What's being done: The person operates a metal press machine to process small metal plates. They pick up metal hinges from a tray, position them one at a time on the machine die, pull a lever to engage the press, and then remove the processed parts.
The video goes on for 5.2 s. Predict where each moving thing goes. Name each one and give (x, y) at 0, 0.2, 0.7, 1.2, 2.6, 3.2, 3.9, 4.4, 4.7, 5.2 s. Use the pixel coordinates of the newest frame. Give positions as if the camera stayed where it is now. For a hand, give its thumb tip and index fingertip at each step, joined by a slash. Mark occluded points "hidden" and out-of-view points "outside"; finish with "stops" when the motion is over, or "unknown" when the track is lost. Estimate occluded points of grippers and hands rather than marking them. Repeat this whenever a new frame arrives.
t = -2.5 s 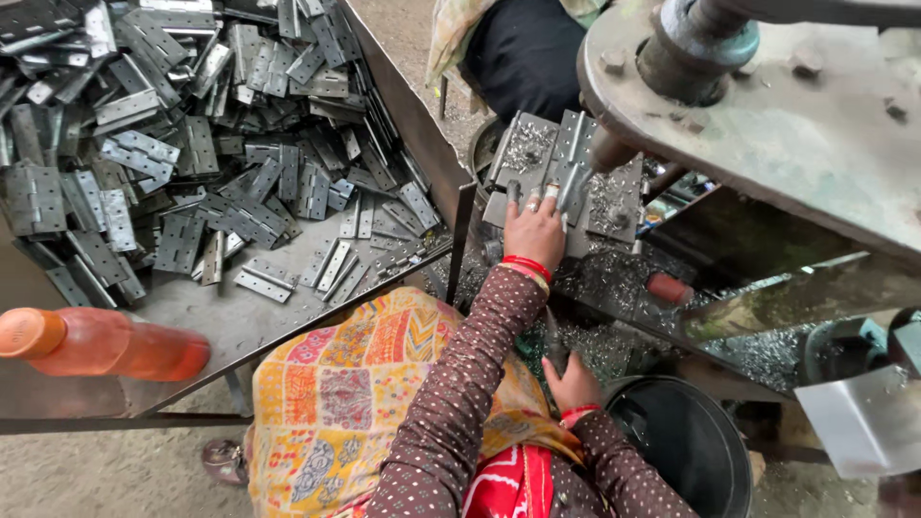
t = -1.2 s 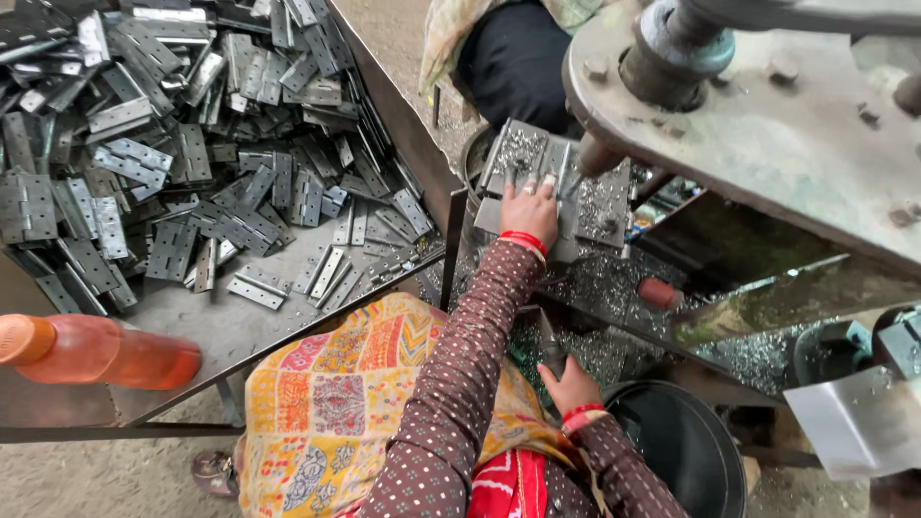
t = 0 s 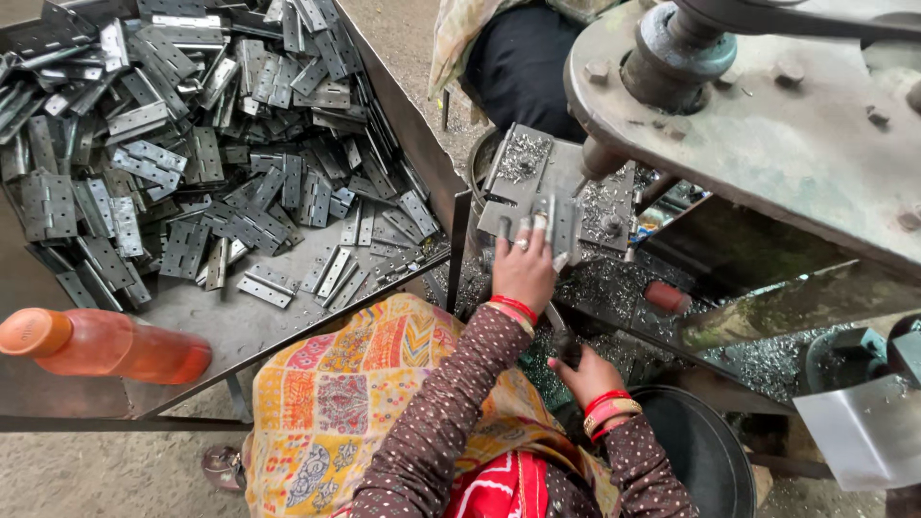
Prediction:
bent metal lever with dark grip: (568, 350) (568, 348) (557, 362) (575, 355) (561, 367) (583, 350) (598, 356) (580, 341) (577, 346) (574, 347)
steel hinge: (553, 226) (555, 219) (556, 213) (566, 204) (571, 176) stops
steel hinge: (357, 223) (357, 223) (357, 223) (357, 223) (357, 223) (357, 223) (333, 198) (353, 258) (466, 215) (528, 235)
left hand: (554, 252)/(538, 230) (550, 242)/(544, 232) (550, 233)/(544, 227) (558, 227)/(555, 224) (566, 220)/(563, 221) (402, 239)/(385, 215) (349, 194)/(335, 185) (364, 254)/(351, 245) (480, 242)/(479, 222) (537, 270)/(523, 244)
right hand: (550, 360)/(571, 353) (550, 361)/(573, 356) (544, 369)/(566, 367) (557, 370)/(585, 369) (546, 371)/(568, 372) (565, 364)/(587, 367) (579, 368)/(596, 369) (563, 353)/(585, 352) (560, 359)/(584, 357) (557, 360)/(582, 357)

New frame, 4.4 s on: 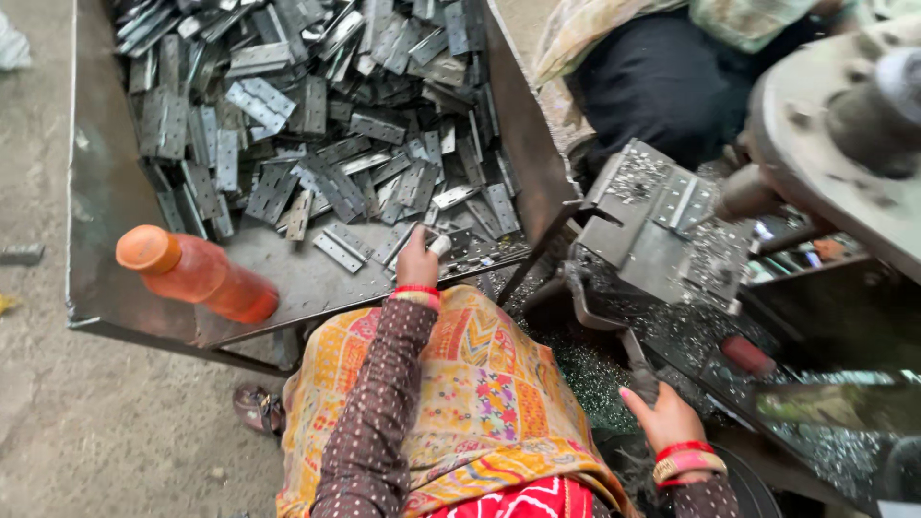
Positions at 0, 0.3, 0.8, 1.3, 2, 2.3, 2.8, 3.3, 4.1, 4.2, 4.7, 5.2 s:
bent metal lever with dark grip: (643, 383) (639, 388) (635, 387) (634, 390) (624, 396) (611, 395) (612, 395) (609, 399) (630, 388) stops
steel hinge: (682, 203) (682, 203) (682, 203) (681, 200) (692, 189) (696, 178) hidden hidden hidden hidden hidden hidden
steel hinge: (427, 240) (576, 231) (627, 263) (660, 249) (672, 238) (674, 227) (678, 220) (683, 208) (665, 301) (680, 277) (653, 213) (665, 260)
left hand: (441, 239)/(430, 227) (586, 263)/(592, 242) (631, 303)/(622, 272) (655, 274)/(649, 259) (661, 262)/(658, 253) (658, 264)/(653, 259) (659, 253)/(657, 250) (666, 248)/(662, 245) (677, 315)/(677, 305) (697, 297)/(693, 288) (634, 231)/(632, 203) (653, 296)/(650, 281)
right hand: (624, 391)/(645, 395) (619, 396)/(642, 400) (616, 396)/(640, 399) (614, 397)/(640, 401) (604, 407)/(631, 413) (596, 402)/(619, 408) (596, 401)/(615, 409) (595, 403)/(617, 407) (611, 396)/(634, 396) stops

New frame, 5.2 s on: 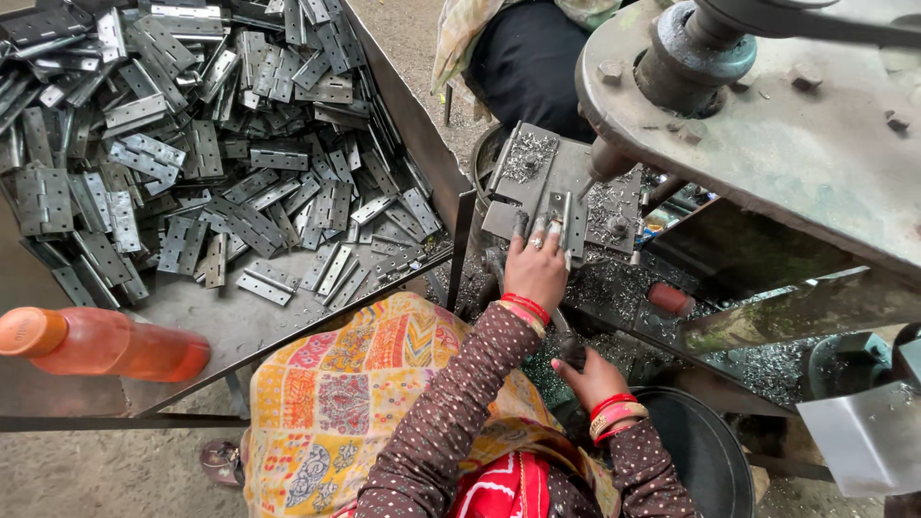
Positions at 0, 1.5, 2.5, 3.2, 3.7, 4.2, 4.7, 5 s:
bent metal lever with dark grip: (571, 350) (560, 361) (575, 360) (583, 349) (595, 350) (579, 349) stops
steel hinge: (566, 223) (570, 197) (575, 176) stops
steel hinge: (331, 204) (331, 204) (331, 204) (331, 204) (335, 205) (398, 219) (559, 230) (565, 233)
left hand: (560, 259)/(556, 246) (560, 224)/(557, 227) (566, 218)/(560, 222) (407, 239)/(398, 222) (352, 223)/(345, 210) (382, 244)/(378, 231) (535, 268)/(517, 248) (569, 261)/(553, 249)
right hand: (554, 362)/(573, 356) (548, 368)/(570, 365) (556, 370)/(582, 370) (567, 364)/(591, 368) (576, 361)/(596, 361) (564, 359)/(586, 355) stops

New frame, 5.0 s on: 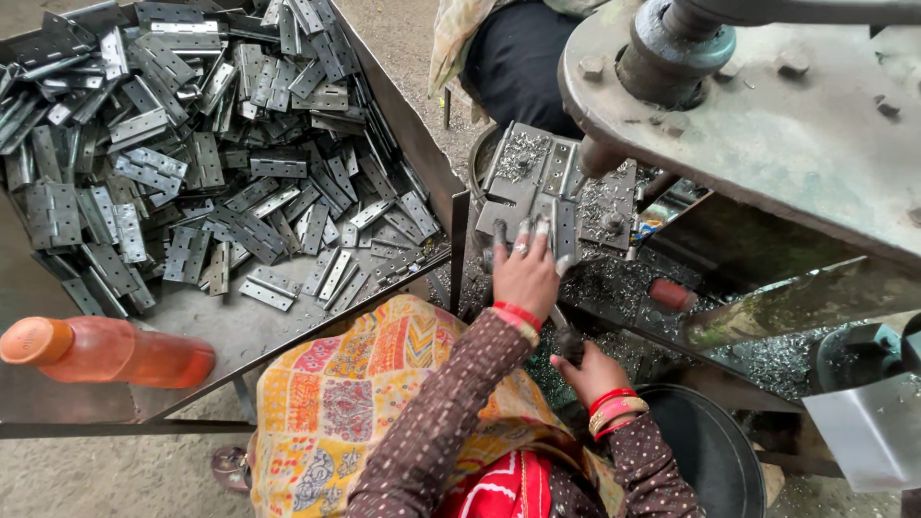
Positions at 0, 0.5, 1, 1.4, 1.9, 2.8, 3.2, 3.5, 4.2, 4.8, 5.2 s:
bent metal lever with dark grip: (568, 347) (558, 362) (569, 357) (564, 351) (554, 359) (563, 357) (562, 358) (567, 352) (567, 349) (554, 359) (574, 356)
steel hinge: (564, 170) (568, 159) (572, 154) (567, 149) (570, 147) hidden hidden hidden hidden hidden hidden
steel hinge: (554, 230) (557, 207) (562, 201) (557, 199) (559, 199) (564, 174) (562, 176) (557, 257) (513, 219) (551, 210) (561, 205)
left hand: (559, 258)/(544, 248) (548, 239)/(545, 234) (553, 231)/(550, 232) (554, 229)/(550, 227) (553, 236)/(548, 233) (553, 213)/(553, 216) (554, 217)/(552, 226) (550, 284)/(550, 262) (542, 252)/(536, 226) (546, 234)/(542, 223) (552, 232)/(550, 226)

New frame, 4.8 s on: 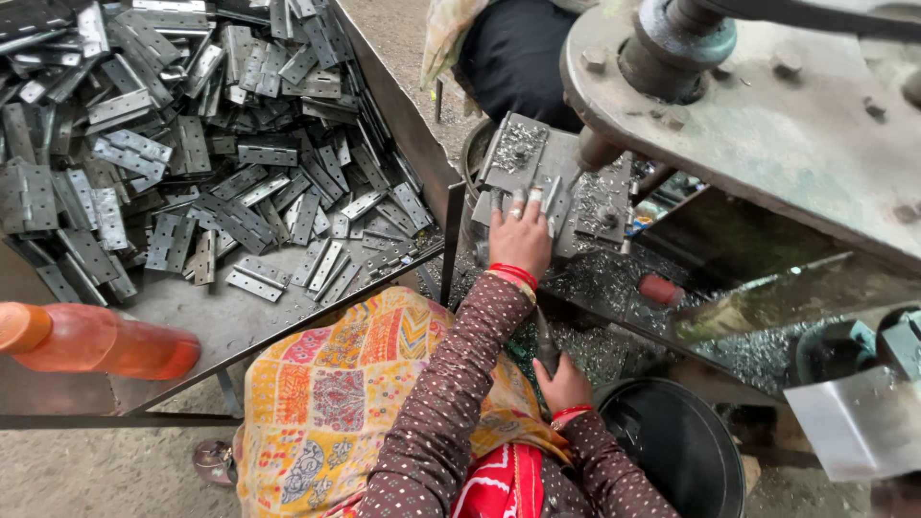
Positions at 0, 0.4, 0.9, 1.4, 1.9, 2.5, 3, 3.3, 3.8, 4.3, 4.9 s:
bent metal lever with dark grip: (547, 355) (567, 352) (553, 352) (552, 356) (554, 357) (574, 343) (579, 344) (577, 338) (566, 332) stops
steel hinge: (550, 206) (560, 201) (559, 190) (563, 178) (564, 169) stops
steel hinge: (361, 204) (361, 204) (361, 204) (361, 204) (361, 204) (361, 204) (374, 203) (358, 205) (376, 221) (531, 215) (539, 207)
left hand: (545, 231)/(541, 219) (551, 228)/(549, 222) (551, 223)/(549, 219) (551, 219)/(548, 221) (555, 212)/(554, 210) (414, 229)/(407, 212) (374, 211)/(373, 200) (362, 226)/(357, 210) (373, 224)/(360, 215) (514, 233)/(517, 209) (517, 220)/(524, 204)
right hand: (537, 362)/(560, 358) (549, 363)/(575, 361) (541, 361)/(564, 360) (538, 367)/(558, 367) (540, 362)/(560, 362) (557, 357)/(580, 356) (561, 353)/(583, 357) (558, 345)/(578, 350) stops

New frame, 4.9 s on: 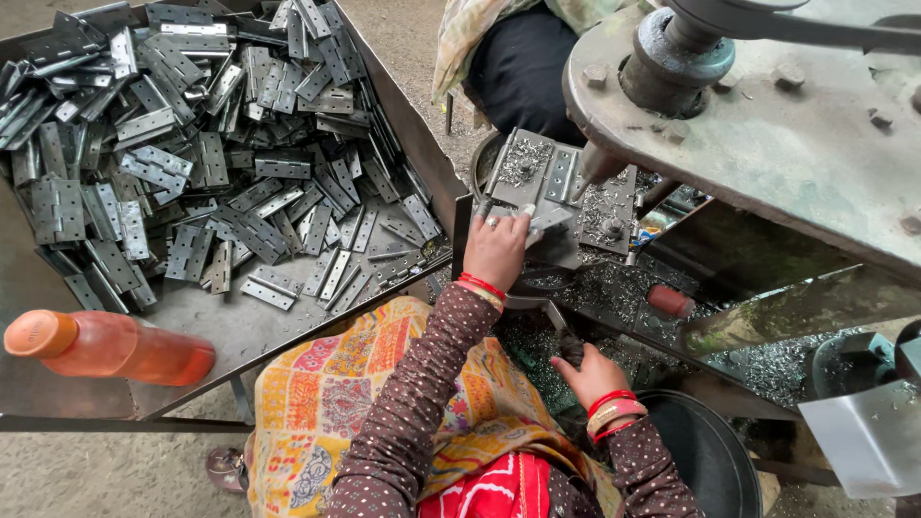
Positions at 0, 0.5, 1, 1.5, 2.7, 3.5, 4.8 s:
bent metal lever with dark grip: (570, 348) (569, 352) (568, 351) (569, 347) (570, 347) (559, 364) (557, 365)
steel hinge: (538, 219) (553, 239) (550, 239) (554, 228) (552, 225) (560, 208) (563, 189)
left hand: (516, 232)/(524, 216) (549, 268)/(538, 248) (555, 271)/(545, 258) (554, 254)/(546, 241) (545, 255)/(543, 246) (544, 235)/(544, 234) (551, 224)/(551, 228)
right hand: (555, 359)/(579, 357) (553, 360)/(577, 357) (551, 360)/(577, 357) (552, 358)/(579, 356) (553, 358)/(580, 357) (543, 372)/(563, 373) (545, 373)/(567, 375)

